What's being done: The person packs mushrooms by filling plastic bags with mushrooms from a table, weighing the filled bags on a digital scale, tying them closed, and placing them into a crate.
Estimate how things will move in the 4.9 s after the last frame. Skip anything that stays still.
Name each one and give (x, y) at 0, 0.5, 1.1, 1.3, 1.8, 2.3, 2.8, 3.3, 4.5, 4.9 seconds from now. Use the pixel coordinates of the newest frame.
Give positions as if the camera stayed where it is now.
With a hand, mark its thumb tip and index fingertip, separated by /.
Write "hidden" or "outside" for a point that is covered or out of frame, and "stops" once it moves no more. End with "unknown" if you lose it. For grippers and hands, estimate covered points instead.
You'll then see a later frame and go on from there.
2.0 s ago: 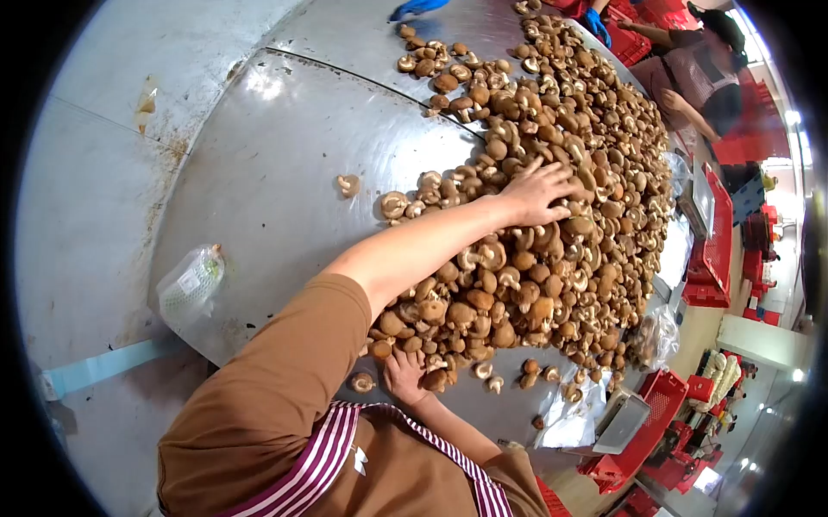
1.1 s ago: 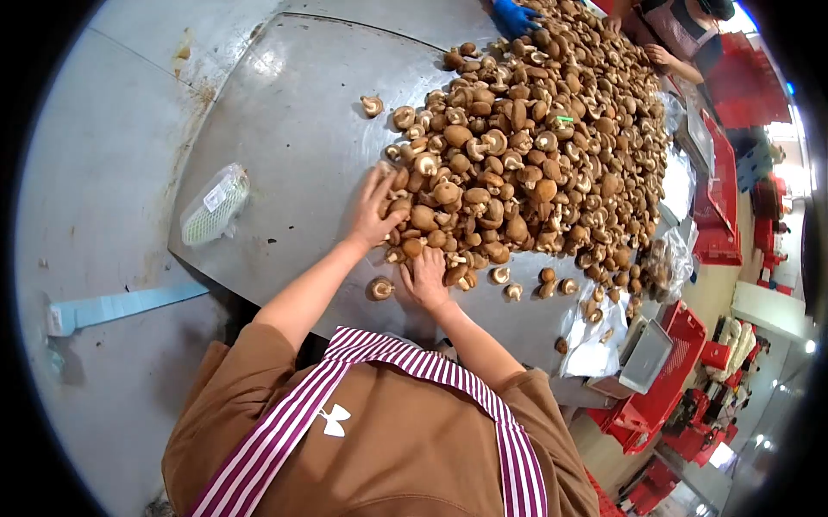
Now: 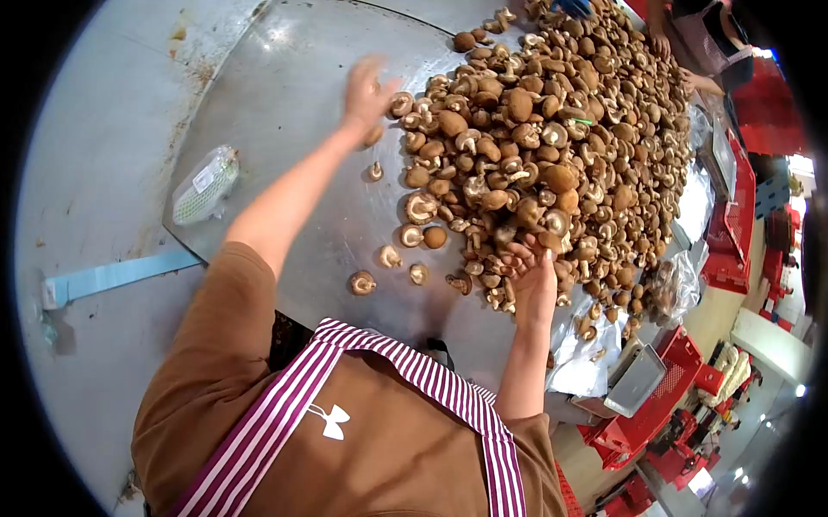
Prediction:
pile of brown mushrooms: (550, 155) (554, 173) (564, 173) stops
left hand: (399, 81)/(384, 57) (473, 161)/(471, 126) (375, 237)/(364, 201) (360, 309)/(342, 276) (452, 321)/(454, 291) outside unknown
right hand: (550, 252)/(526, 238) (527, 265)/(515, 255) (512, 343)/(508, 334) (479, 342)/(487, 331) (520, 350)/(519, 342) (558, 370)/(555, 364) (559, 376)/(551, 375) unknown

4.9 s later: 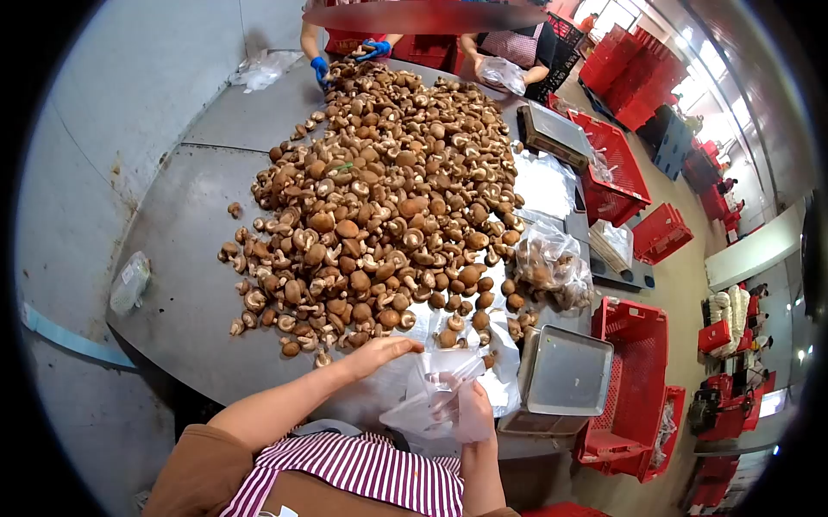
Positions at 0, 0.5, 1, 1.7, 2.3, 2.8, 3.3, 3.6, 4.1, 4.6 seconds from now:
clear plastic bag: (437, 398) (408, 403) (367, 412) (430, 409) (453, 402) (470, 420) (484, 406) (428, 397) (498, 420) (415, 407)
left hand: (409, 346)/(419, 349) (384, 388)/(383, 387) (363, 396)/(362, 400) (426, 412)/(424, 411) (402, 402)/(394, 396) (452, 409)/(449, 401) (433, 426)/(427, 422) (374, 382)/(370, 389) (450, 446)/(440, 447) (341, 361)/(356, 355)
right hand: (460, 387)/(445, 379) (457, 384)/(454, 377) (374, 409)/(382, 405) (438, 415)/(436, 415) (510, 386)/(506, 388) (487, 421)/(485, 407) (527, 399)/(525, 381) (478, 410)/(479, 393) (539, 376)/(533, 369) (478, 407)/(469, 406)

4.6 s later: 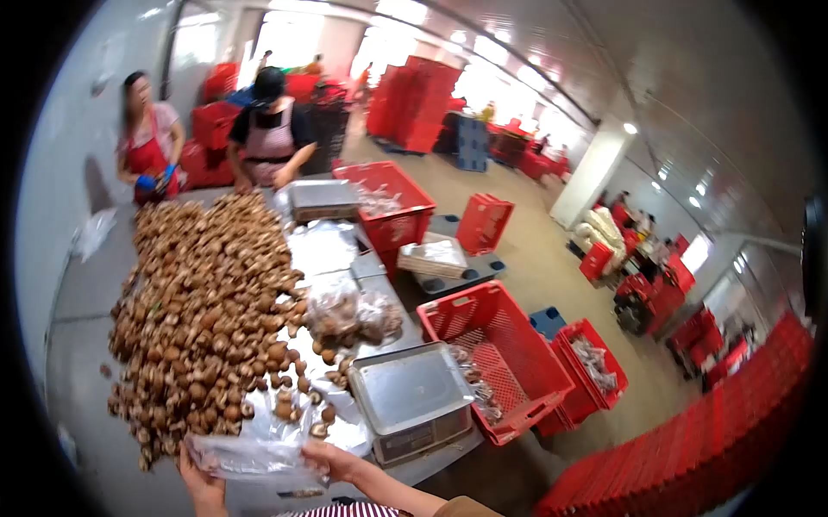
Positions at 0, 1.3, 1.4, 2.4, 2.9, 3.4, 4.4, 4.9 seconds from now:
clear plastic bag: (252, 461) (216, 436) (216, 434) (236, 446) (241, 460) (247, 477) (255, 474) (254, 474)
left hand: (183, 440)/(193, 434) (150, 404)/(164, 408) (151, 403)/(166, 406) (197, 439)/(203, 432) (174, 459)/(182, 447) (180, 467)/(183, 466) (234, 428)/(214, 404) (218, 426)/(208, 411)
right hand: (305, 446)/(300, 449) (216, 383)/(210, 393) (213, 379)/(210, 390) (228, 422)/(223, 423) (258, 433)/(252, 432) (254, 453)/(249, 453) (251, 451)/(246, 451) (262, 443)/(256, 441)

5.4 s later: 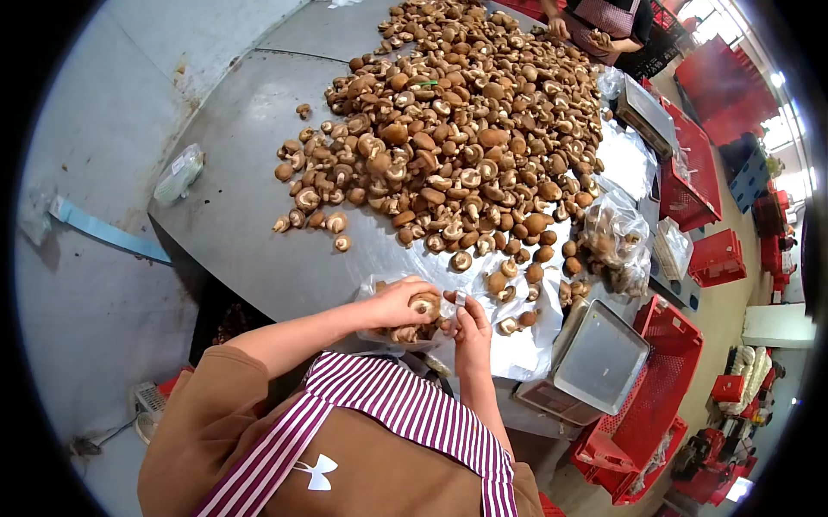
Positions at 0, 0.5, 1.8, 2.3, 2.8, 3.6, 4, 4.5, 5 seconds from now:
clear plastic bag: (404, 323) (402, 320) (583, 175) stops
clear plastic bag: hidden hidden hidden (506, 336) (480, 348) (459, 353) (420, 335) (391, 313) (409, 310)
left hand: (426, 319)/(438, 293) (358, 330)/(350, 319) (416, 340)/(422, 329) (462, 359)/(466, 348) (456, 345)/(445, 346) (428, 354)/(416, 348) (377, 317)/(375, 318) (348, 291)/(352, 290) (355, 286)/(359, 293)
right hand: (462, 309)/(458, 295) (473, 335)/(469, 328) (540, 298)/(545, 297) (517, 349)/(519, 351) (476, 354)/(480, 352) (503, 337)/(508, 325) (476, 322)/(477, 315) (426, 320)/(421, 322) (465, 329)/(466, 335)

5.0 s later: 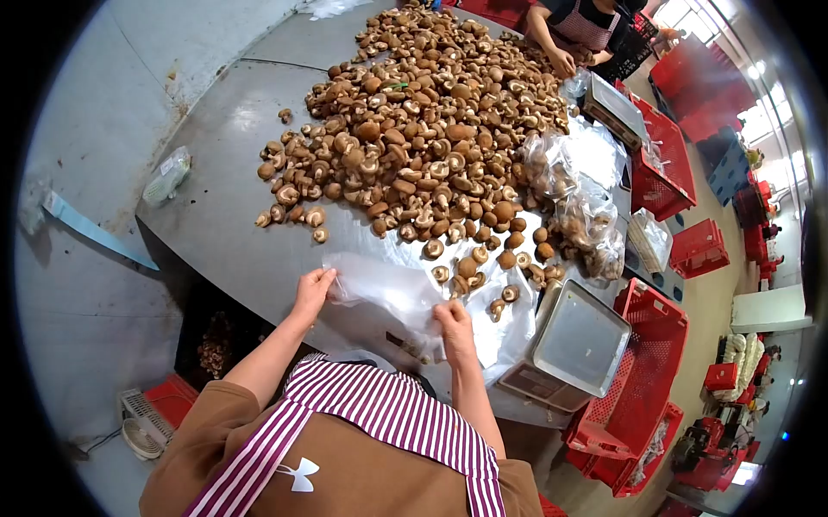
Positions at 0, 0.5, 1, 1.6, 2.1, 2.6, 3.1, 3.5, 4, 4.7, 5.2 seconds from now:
clear plastic bag: (384, 295) (358, 280) (348, 274) (355, 267) (393, 314) (394, 303) (396, 315) (386, 287) (343, 276) (328, 207) (355, 204)
left hand: (331, 271)/(336, 279) (308, 252)/(315, 257) (302, 251)/(311, 251) (306, 241)/(306, 233) (388, 293)/(386, 278) (367, 285)/(363, 284) (383, 303)/(388, 262) (338, 274)/(343, 267) (282, 260)/(293, 255) (310, 143)/(312, 152) (330, 149)/(336, 164)
right hand: (438, 307)/(439, 313) (498, 309)/(513, 297) (377, 291)/(377, 296) (392, 288)/(393, 289) (395, 286)/(396, 281) (417, 282)/(421, 288) (386, 292)/(395, 291) (443, 276)/(438, 271) (399, 265)/(384, 258) (370, 211)/(360, 202) (398, 191)/(388, 188)

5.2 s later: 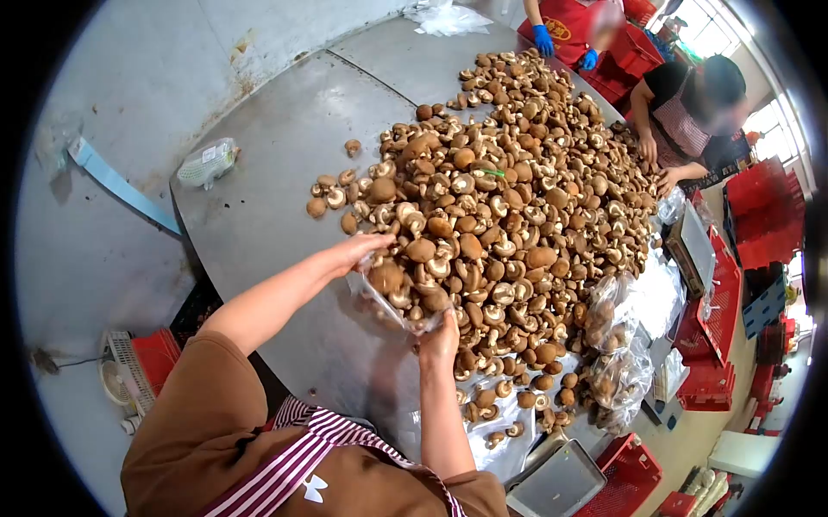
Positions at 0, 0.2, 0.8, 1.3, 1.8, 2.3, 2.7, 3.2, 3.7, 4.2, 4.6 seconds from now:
clear plastic bag: (399, 295) (405, 302) (389, 369) (375, 420) (381, 424) (386, 412) (384, 418) (388, 408) (385, 412) (390, 417) (392, 420)
left hand: (390, 232)/(392, 243) (416, 252)/(410, 257) (363, 361)/(375, 343) (317, 379)/(330, 383) (336, 388)/(342, 382) (384, 413)/(391, 405) (365, 395)/(373, 402) (434, 333)/(428, 308) (429, 346)/(431, 324) (428, 363)/(435, 341) (434, 369)/(435, 339)
right hand: (450, 309)/(440, 300) (451, 304)/(440, 298) (441, 385)/(433, 367) (446, 451)/(437, 436) (448, 449)/(441, 435) (435, 446)/(430, 432) (443, 444)/(436, 433) (444, 430)/(436, 419) (440, 428)/(434, 418) (441, 440)/(433, 431) (438, 442)/(430, 434)

